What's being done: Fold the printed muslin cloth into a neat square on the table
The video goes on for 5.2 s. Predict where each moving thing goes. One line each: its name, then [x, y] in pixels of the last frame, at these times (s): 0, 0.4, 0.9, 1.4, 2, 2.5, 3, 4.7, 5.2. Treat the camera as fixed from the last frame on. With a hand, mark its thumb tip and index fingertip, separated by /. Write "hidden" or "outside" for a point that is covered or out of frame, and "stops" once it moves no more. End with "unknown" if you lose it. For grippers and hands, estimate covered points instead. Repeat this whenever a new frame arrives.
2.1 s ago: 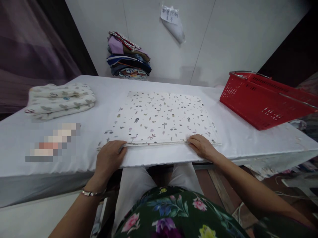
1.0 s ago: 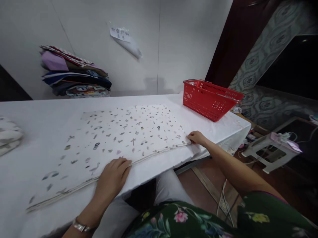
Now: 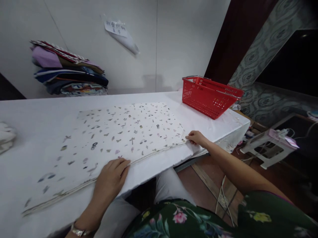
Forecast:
white printed muslin cloth: [120, 138] [120, 139] [121, 139] [122, 138] [123, 136] [124, 136] [125, 138] [137, 130] [138, 130]
left hand: [128, 167]/[130, 162] [127, 167]/[129, 163] [125, 168]/[129, 165] [125, 168]/[128, 165] [124, 157]/[124, 159] [123, 159]/[123, 155] [111, 154]/[111, 151] [104, 157]/[103, 151] [74, 118]/[69, 119]
right hand: [186, 137]/[188, 138] [183, 139]/[189, 142] [184, 139]/[186, 140] [186, 139]/[188, 137] [183, 130]/[184, 129] [178, 125]/[179, 123] [176, 122]/[178, 120] unknown

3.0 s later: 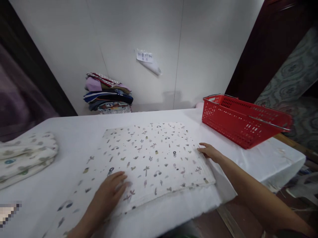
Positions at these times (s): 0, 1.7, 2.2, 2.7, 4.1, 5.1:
white printed muslin cloth: [141, 165] [153, 155] [155, 152] [156, 154] [154, 151] [138, 163]
left hand: [126, 184]/[126, 179] [119, 187]/[119, 178] [102, 137]/[99, 137] [108, 130]/[107, 131] [117, 164]/[115, 155] [60, 222]/[66, 212]

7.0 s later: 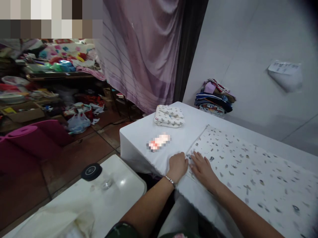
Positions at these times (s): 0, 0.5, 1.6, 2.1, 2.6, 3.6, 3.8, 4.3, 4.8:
white printed muslin cloth: [247, 173] [249, 176] [266, 184] [245, 169] [241, 167] [251, 172] stops
left hand: [186, 159]/[183, 159] [186, 159]/[183, 158] [187, 157]/[182, 157] [187, 153]/[180, 154] [184, 153]/[177, 155] [186, 157]/[182, 155] [185, 158]/[182, 155] [184, 159]/[180, 156] [187, 162]/[181, 155]
right hand: [191, 165]/[190, 157] [188, 176]/[187, 162] [203, 195]/[204, 177] [293, 236]/[286, 215] outside outside outside outside outside

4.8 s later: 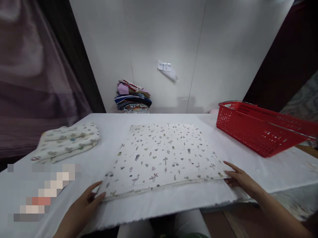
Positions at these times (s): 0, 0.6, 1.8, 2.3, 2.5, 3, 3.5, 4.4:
left hand: [104, 190]/[100, 184] [102, 193]/[104, 187] [128, 196]/[133, 188] [157, 187]/[157, 186] [157, 185]/[158, 186] [160, 185]/[165, 186] [166, 186]/[166, 186] [166, 185]/[167, 186]
right hand: [225, 171]/[225, 162] [225, 173]/[221, 170] [212, 177]/[206, 172] [189, 180]/[185, 179] [189, 179]/[187, 180] [190, 177]/[187, 179] [191, 180]/[186, 180] [190, 181]/[188, 183]

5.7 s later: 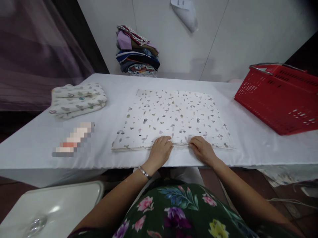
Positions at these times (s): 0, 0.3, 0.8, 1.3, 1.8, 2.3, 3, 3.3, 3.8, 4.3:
left hand: [171, 147]/[172, 147] [172, 147]/[172, 148] [172, 146]/[172, 148] [173, 147]/[174, 146] [174, 145]/[173, 146] [175, 147]/[173, 148] [144, 150]/[147, 147] [128, 151]/[133, 146] [121, 146]/[127, 142] [121, 153]/[125, 145]
right hand: [191, 144]/[188, 145] [191, 145]/[188, 145] [191, 147]/[187, 145] [192, 146]/[188, 145] [189, 147]/[186, 143] [183, 148]/[181, 144] [174, 149]/[173, 146] [171, 148]/[167, 146] [170, 148]/[166, 146] [169, 150]/[165, 149]

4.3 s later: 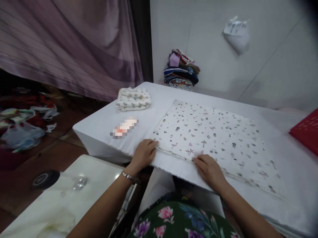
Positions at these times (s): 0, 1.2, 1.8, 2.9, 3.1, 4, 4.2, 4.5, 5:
white printed muslin cloth: [211, 139] [202, 130] [202, 130] [202, 130] [202, 130] [202, 130] [204, 133] [205, 134] [207, 135]
left hand: [154, 149]/[158, 144] [173, 153]/[173, 150] [172, 153]/[172, 149] [173, 154]/[173, 150] [174, 154]/[173, 150] [172, 154]/[173, 150] [173, 153]/[173, 151] [172, 154]/[174, 152] [172, 154]/[175, 154]
right hand: [198, 164]/[193, 161] [215, 169]/[210, 163] [271, 186]/[263, 180] [282, 195]/[269, 185] [285, 194]/[272, 184] [283, 196]/[270, 186] [285, 201]/[271, 187] [286, 200]/[267, 185] [283, 198]/[265, 186]

